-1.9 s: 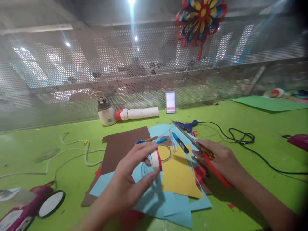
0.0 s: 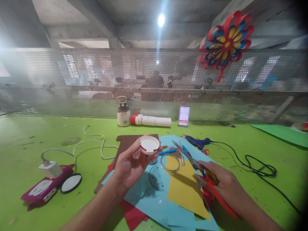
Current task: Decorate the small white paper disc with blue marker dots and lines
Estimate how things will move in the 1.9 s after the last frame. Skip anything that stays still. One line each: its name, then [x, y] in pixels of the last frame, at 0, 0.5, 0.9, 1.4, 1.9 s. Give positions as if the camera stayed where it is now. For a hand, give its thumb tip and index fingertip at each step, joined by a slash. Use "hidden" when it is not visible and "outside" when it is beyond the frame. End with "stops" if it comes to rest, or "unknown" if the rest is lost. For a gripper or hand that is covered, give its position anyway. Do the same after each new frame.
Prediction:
white round cap with red strip: [150, 145] [152, 148] [153, 153] [155, 155] [154, 158]
red-handled scissors: [202, 172] [203, 175] [204, 178] [201, 182] [201, 185]
left hand: [143, 142]/[150, 134] [145, 139]/[156, 142] [149, 141]/[158, 145] [153, 143]/[160, 150] [154, 143]/[161, 150]
right hand: [200, 175]/[196, 166] [201, 179]/[197, 168] [202, 183]/[197, 171] [202, 188]/[195, 176] [201, 191]/[194, 180]

